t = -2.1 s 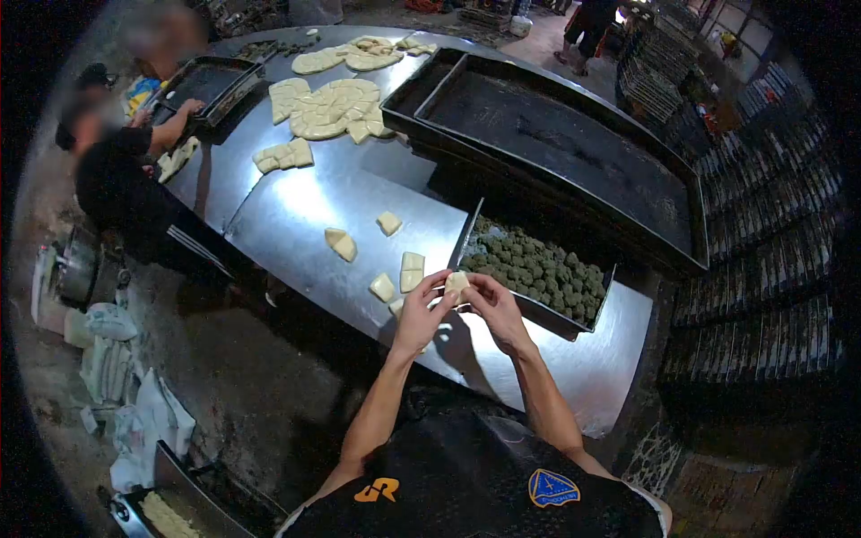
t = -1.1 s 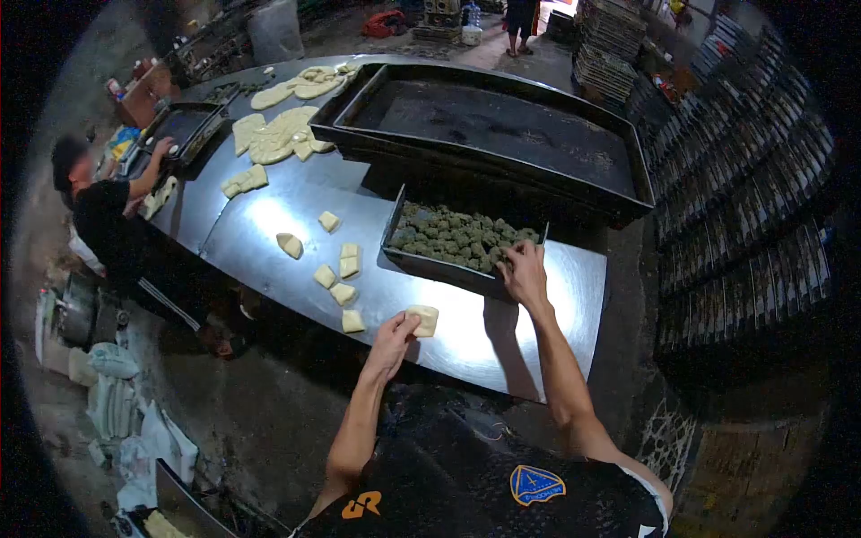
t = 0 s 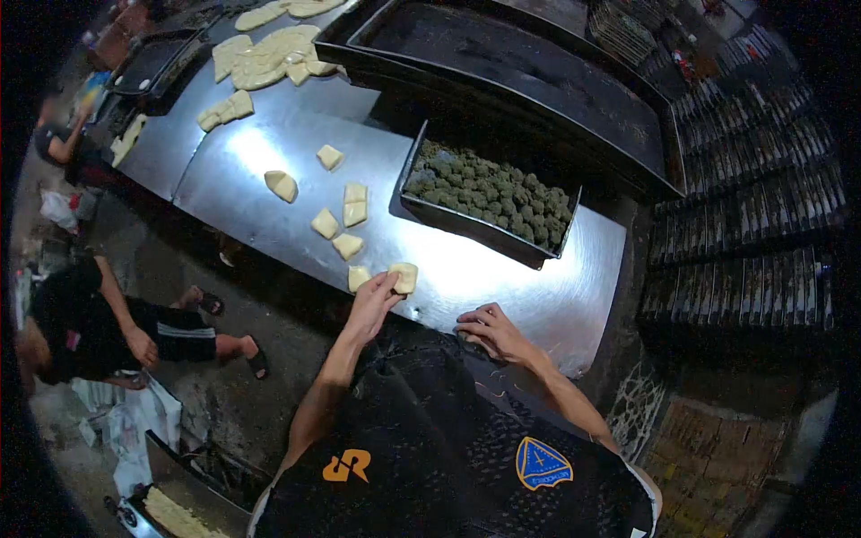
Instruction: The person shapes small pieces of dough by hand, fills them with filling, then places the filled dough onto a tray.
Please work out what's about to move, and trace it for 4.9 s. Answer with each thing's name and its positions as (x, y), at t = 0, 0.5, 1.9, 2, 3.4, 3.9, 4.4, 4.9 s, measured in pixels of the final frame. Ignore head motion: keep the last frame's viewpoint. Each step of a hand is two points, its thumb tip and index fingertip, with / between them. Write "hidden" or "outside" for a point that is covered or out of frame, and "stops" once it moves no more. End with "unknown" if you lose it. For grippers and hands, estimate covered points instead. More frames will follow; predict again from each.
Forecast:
pale dough piece: (402, 277) (432, 278) (381, 240) (382, 243) (431, 282) (394, 29) (392, 50) (392, 50)
pale dough piece: (358, 278) (358, 278) hidden hidden (361, 282) (315, 256) (384, 225) (383, 268)
left hand: (393, 274)/(404, 274) (425, 285)/(440, 282) (360, 233)/(371, 230) (363, 234)/(371, 233) (365, 283)/(350, 273) (312, 261)/(307, 250) (376, 233)/(376, 221) (382, 266)/(384, 261)
right hand: (471, 337)/(459, 328) (443, 296)/(441, 281) (378, 241)/(372, 223) (384, 247)/(380, 232) (429, 280)/(430, 267) (391, 32)/(395, 27) (400, 187)/(396, 204) (447, 173)/(447, 168)

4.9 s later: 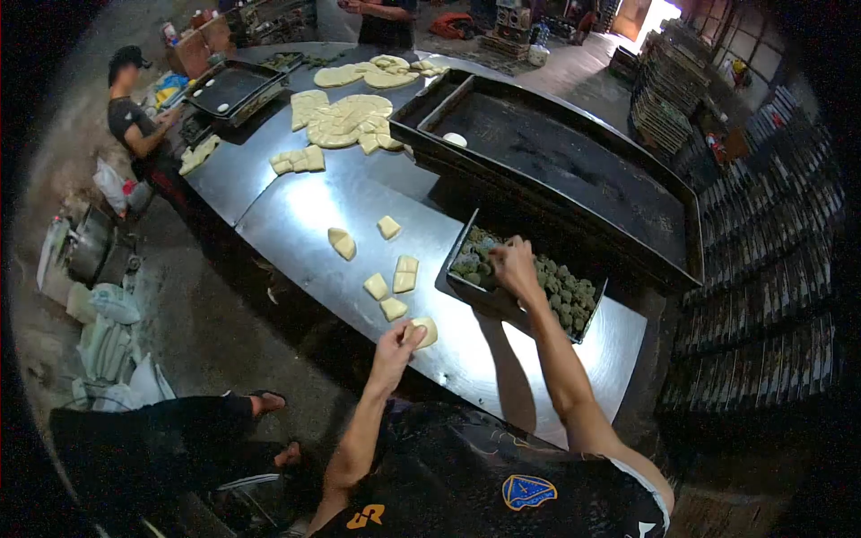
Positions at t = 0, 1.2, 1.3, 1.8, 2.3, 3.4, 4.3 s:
pale dough piece: (424, 332) (480, 253) (485, 249) (508, 249) (458, 273) (473, 343) (475, 318)
left hand: (424, 330)/(426, 327) (473, 240)/(481, 248) (481, 242)/(488, 250) (505, 249)/(508, 245) (449, 272)/(462, 265) (454, 318)/(458, 301) (388, 285)/(378, 279)
right hand: (490, 258)/(490, 254) (494, 244)/(496, 238) (498, 248)/(500, 238) (519, 254)/(518, 236) (464, 283)/(460, 265) (478, 349)/(480, 342) (484, 319)/(484, 307)

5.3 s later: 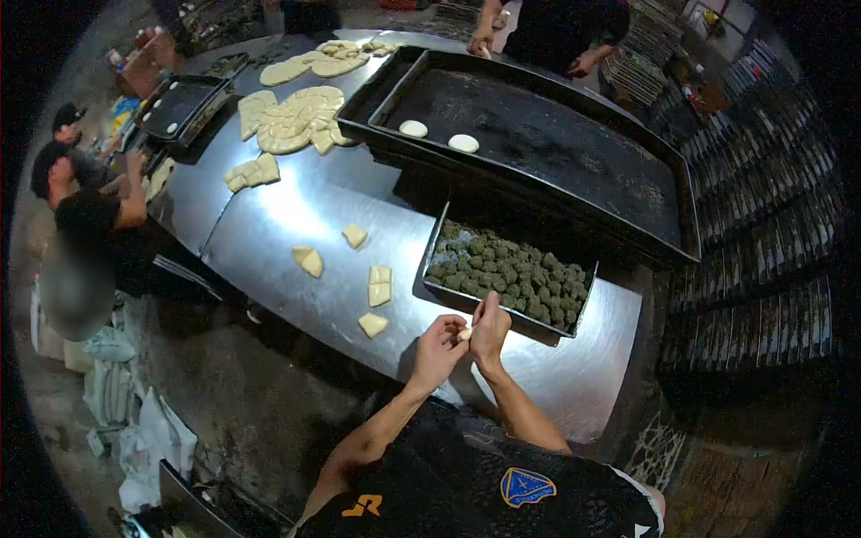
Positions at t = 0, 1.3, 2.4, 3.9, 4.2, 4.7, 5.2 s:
pale dough piece: (465, 334) (466, 272) (432, 316) (483, 210) (529, 152) (526, 167) (517, 157)
left hand: (466, 339)/(463, 321) (464, 271)/(471, 267) (418, 308)/(425, 300) (566, 421)/(572, 383) (594, 342)/(594, 305) (570, 358)/(574, 329) (557, 342)/(564, 311)
right hand: (490, 290)/(475, 320) (477, 286)/(475, 261) (435, 322)/(432, 313) (483, 221)/(485, 203) (525, 157)/(534, 150) (560, 167)/(559, 167) (507, 165)/(518, 156)

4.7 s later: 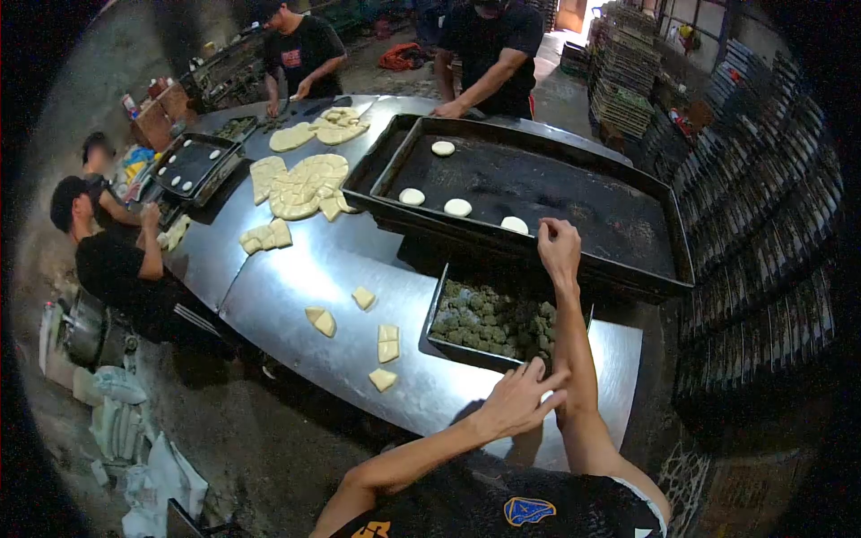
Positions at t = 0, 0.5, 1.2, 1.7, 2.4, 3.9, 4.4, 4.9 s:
pale dough piece: (382, 379) (382, 379) (404, 386) (447, 388) (436, 334) (437, 360) (412, 391) (445, 411)
left hand: (563, 396)/(566, 369) (548, 383)/(553, 353) (404, 383)/(395, 374) (449, 395)/(442, 375) (427, 331)/(439, 333) (425, 354)/(435, 343) (402, 372)/(414, 368) (354, 400)/(360, 391)
right hand: (545, 220)/(544, 220) (499, 224)/(509, 213) (519, 235)/(516, 229) (454, 389)/(451, 383) (474, 306)/(481, 294) (445, 362)/(445, 350) (421, 391)/(418, 378) (443, 386)/(447, 379)

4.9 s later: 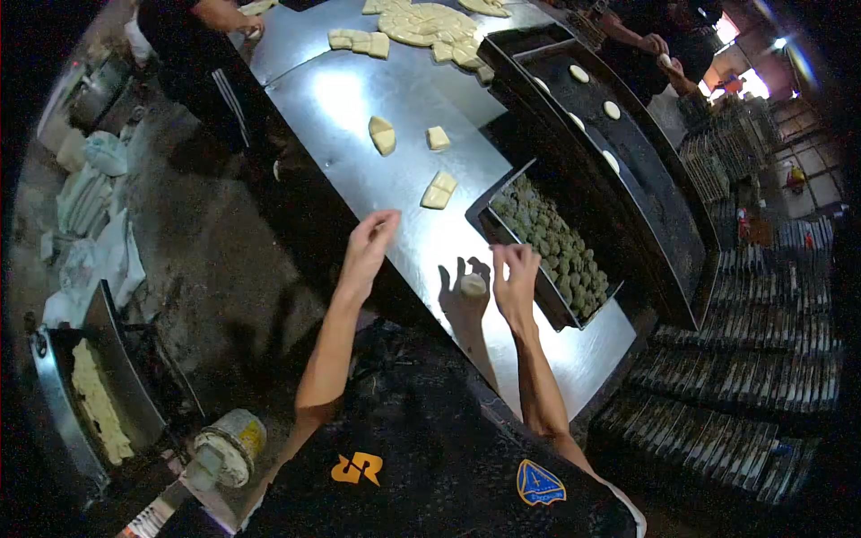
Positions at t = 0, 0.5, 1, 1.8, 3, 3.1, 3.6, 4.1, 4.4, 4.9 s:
pale dough piece: (472, 285) (466, 290) (656, 197) (640, 206) stops
pale dough piece: (435, 198) (437, 196) (423, 212) (500, 277) (561, 256) (560, 253) (548, 245) (531, 228) (514, 225) (453, 269)
left hand: (398, 219)/(401, 218) (440, 205)/(424, 202) (426, 218)/(421, 207) (500, 278)/(495, 270) (552, 252)/(554, 252) (549, 254)/(552, 251) (539, 252)/(542, 244) (527, 225)/(530, 221) (506, 214)/(510, 214) (430, 224)/(421, 211)
right hand: (489, 258)/(492, 255) (471, 285)/(478, 281) (656, 203)/(662, 199) (568, 282)/(570, 274) (561, 270)/(570, 253) (562, 269)/(569, 254) (556, 260)/(560, 244) (535, 240)/(538, 231) (515, 236)/(521, 225) (462, 265)/(464, 262)

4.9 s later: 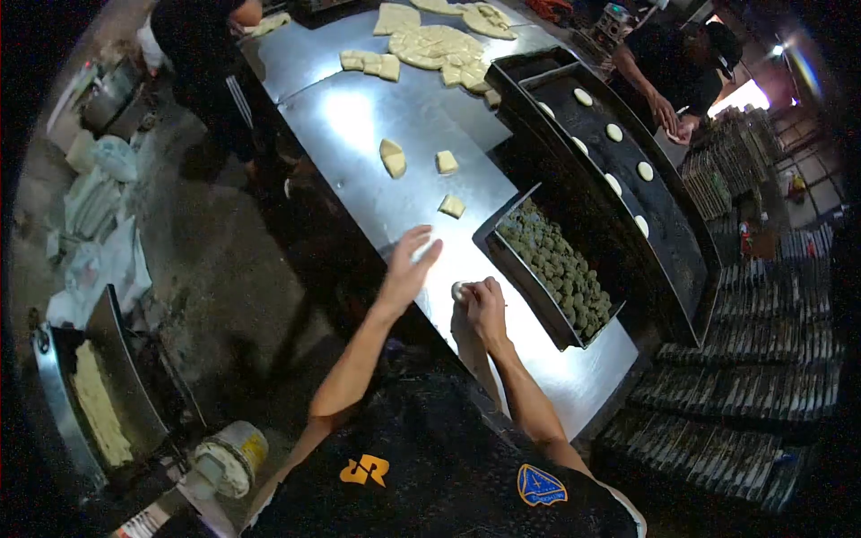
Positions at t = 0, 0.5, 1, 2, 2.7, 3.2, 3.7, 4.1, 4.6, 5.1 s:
pale dough piece: (460, 291) (453, 248) (653, 274) (670, 270) stops
pale dough piece: (452, 206) (452, 206) (464, 203) (509, 318) (529, 280) (555, 276) (559, 274) (549, 278) (589, 261) (581, 258)
green filling ball: hidden hidden hidden hidden (617, 313) (560, 281) (562, 275) hidden hidden hidden
left hand: (440, 246)/(431, 234) (387, 238)/(386, 233) (468, 209)/(458, 199) (503, 313)/(502, 312) (530, 275)/(526, 278) (554, 275)/(549, 275) (557, 267)/(557, 269) (542, 282)/(547, 266) (586, 259)/(586, 248) (580, 256)/(580, 248)
right hand: (469, 287)/(471, 283) (451, 248)/(461, 242) (646, 282)/(650, 273) (521, 315)/(520, 308) (613, 313)/(621, 309) (559, 289)/(566, 276) (568, 289)/(576, 272) (555, 284)/(561, 271) (592, 265)/(596, 252) (584, 267)/(592, 255)

